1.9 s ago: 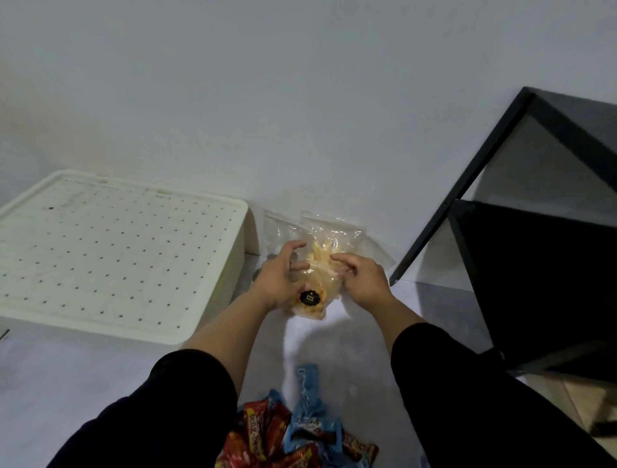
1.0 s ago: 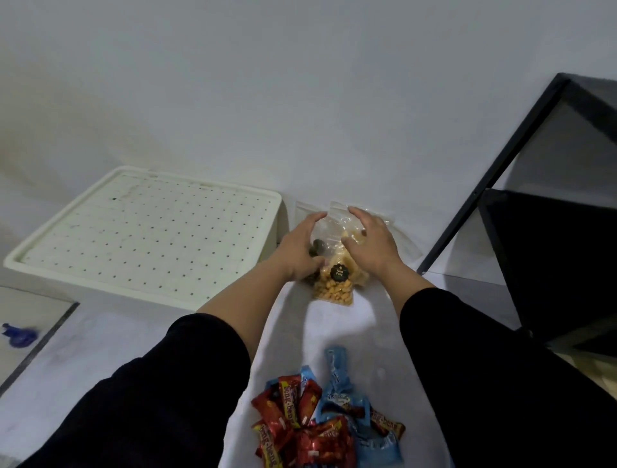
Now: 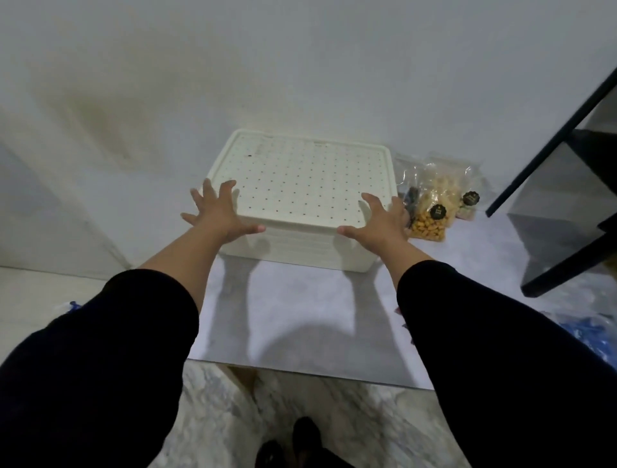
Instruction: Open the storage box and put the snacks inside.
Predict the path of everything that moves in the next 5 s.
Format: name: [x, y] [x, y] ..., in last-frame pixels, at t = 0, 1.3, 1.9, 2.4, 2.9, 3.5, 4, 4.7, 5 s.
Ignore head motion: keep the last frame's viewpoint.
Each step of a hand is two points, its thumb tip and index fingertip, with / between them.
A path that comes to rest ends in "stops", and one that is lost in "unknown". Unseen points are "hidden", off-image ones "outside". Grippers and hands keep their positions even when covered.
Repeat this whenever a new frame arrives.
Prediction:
white perforated box lid: [305, 179] [295, 163] [274, 278] [274, 326] [284, 314] [325, 326] stops
left hand: [265, 228]/[233, 179] [255, 210]/[204, 169] [198, 378]/[132, 312] [216, 427]/[155, 364] [240, 397]/[186, 342] [286, 403]/[252, 309] [441, 326]/[408, 211] [467, 240]/[444, 169] [458, 229]/[447, 172]
right hand: [340, 226]/[365, 193] [334, 223]/[371, 181] [306, 418]/[368, 336] [309, 449]/[353, 372] [315, 413]/[350, 354] [340, 397]/[373, 344] [500, 323]/[533, 256] [508, 245]/[524, 201] [483, 231]/[490, 194]

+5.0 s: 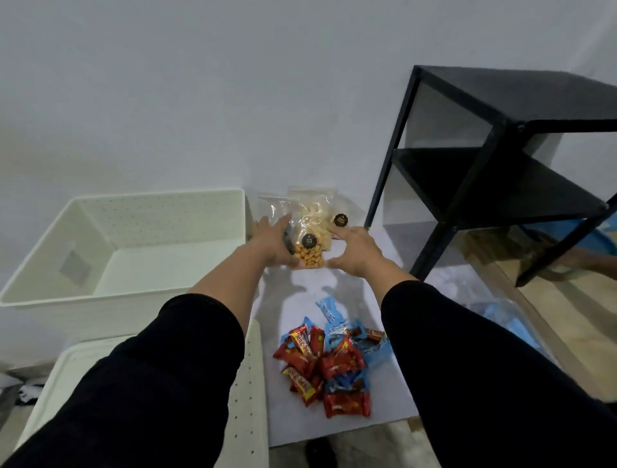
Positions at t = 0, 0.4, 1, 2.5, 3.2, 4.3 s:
clear bag of orange snacks: [308, 245] [307, 246] [306, 251] [205, 227] [208, 246] [212, 241]
clear bag of dark swirl cookies: [284, 230] [281, 230] [279, 238] [167, 204] [180, 241] [191, 236]
left hand: [303, 265]/[287, 210] [303, 250]/[284, 212] [300, 245]/[283, 223] [150, 213]/[134, 185] [172, 240]/[166, 223] [184, 249]/[177, 222]
right hand: [325, 262]/[328, 224] [318, 251]/[312, 224] [315, 247]/[309, 226] [217, 205]/[190, 177] [218, 234]/[197, 218] [214, 227]/[212, 205]

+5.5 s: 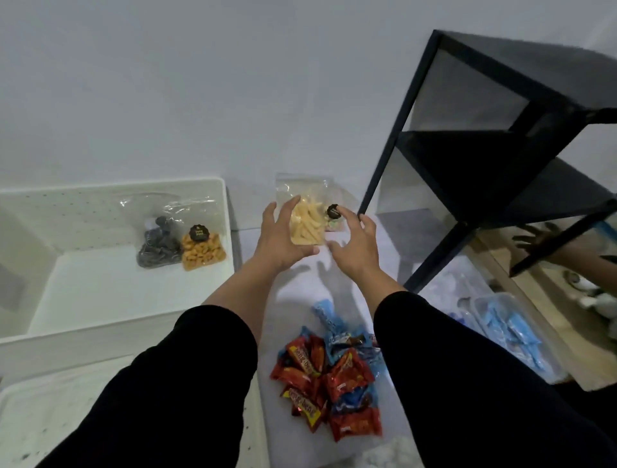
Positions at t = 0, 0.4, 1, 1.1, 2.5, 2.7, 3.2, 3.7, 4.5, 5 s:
clear bag of yellow stick snacks: [305, 217] [307, 213] [308, 217] [309, 216] [243, 179] [132, 196] [92, 240] [149, 251] [154, 255] [106, 290]
clear bag of pastel candies: [334, 212] [335, 212] [334, 212] [334, 212] [288, 179] [203, 201] [157, 236] [188, 248] [189, 244] [152, 277]
left hand: [319, 249]/[296, 195] [319, 236]/[306, 201] [318, 224]/[306, 199] [317, 225]/[306, 199] [253, 201]/[227, 117] [152, 225]/[101, 122] [106, 258]/[54, 182] [156, 262]/[134, 209] [149, 263]/[123, 214] [128, 274]/[74, 193]
right hand: [333, 239]/[339, 207] [333, 223]/[334, 204] [326, 210]/[328, 199] [326, 211]/[328, 200] [297, 178]/[288, 149] [218, 199]/[203, 164] [172, 229]/[156, 198] [199, 247]/[186, 227] [183, 252]/[181, 230] [172, 253]/[195, 207]

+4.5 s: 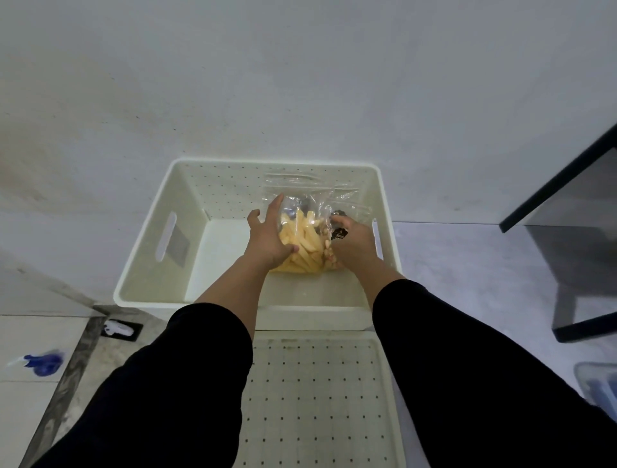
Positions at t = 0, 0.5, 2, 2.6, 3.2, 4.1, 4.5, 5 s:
clear tub of dark blue packets: [600, 388] [600, 388] [600, 388] [600, 388] [600, 388] [600, 388] [600, 388] [612, 450]
left hand: [299, 247]/[280, 195] [318, 267]/[276, 177] outside outside outside outside outside outside
right hand: [334, 242]/[329, 218] [369, 255]/[392, 206] outside outside outside outside outside outside

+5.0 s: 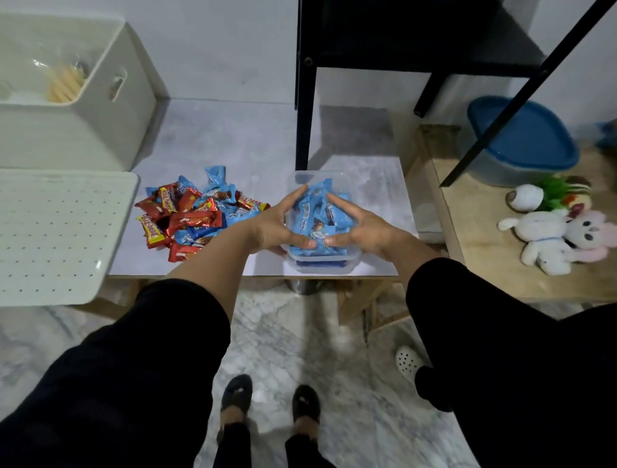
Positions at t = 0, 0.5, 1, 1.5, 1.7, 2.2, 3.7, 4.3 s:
clear tub of light blue packets: [320, 216] [261, 194] outside outside outside outside outside outside
clear tub of dark blue packets: [320, 262] [275, 243] outside outside outside outside outside hidden
left hand: [315, 248]/[308, 192] [258, 232]/[246, 161] outside outside outside outside outside outside
right hand: [324, 244]/[324, 199] [269, 222]/[268, 167] outside outside outside outside outside [13, 170]/[58, 105]

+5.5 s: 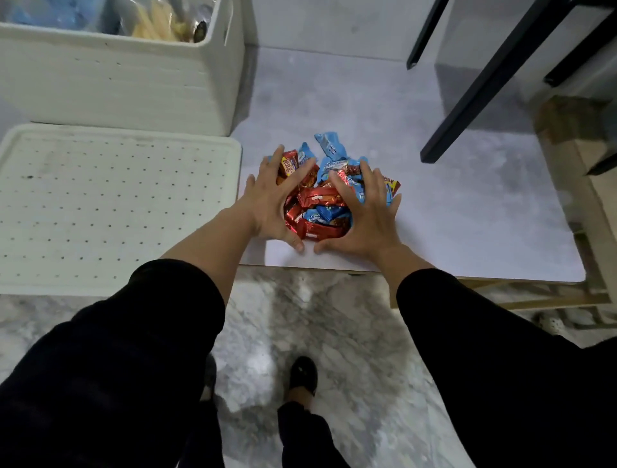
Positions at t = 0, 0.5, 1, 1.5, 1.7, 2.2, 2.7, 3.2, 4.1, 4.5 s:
bunch of red and blue snack bars: [323, 196] [313, 186] [311, 186] [318, 185] [318, 160] outside outside outside hidden hidden
left hand: [312, 249]/[309, 157] [314, 229]/[312, 165] [308, 207]/[298, 183] [298, 201]/[294, 184] [299, 174]/[295, 155] outside outside [112, 39]/outside [292, 139]/[249, 21] [326, 234]/[281, 159]
right hand: [310, 246]/[334, 170] [306, 218]/[322, 175] [310, 203]/[326, 184] [311, 209]/[334, 185] [315, 187]/[334, 156] [191, 27]/outside [108, 17]/outside [117, 36]/outside [297, 109]/[333, 33] [325, 214]/[358, 145]

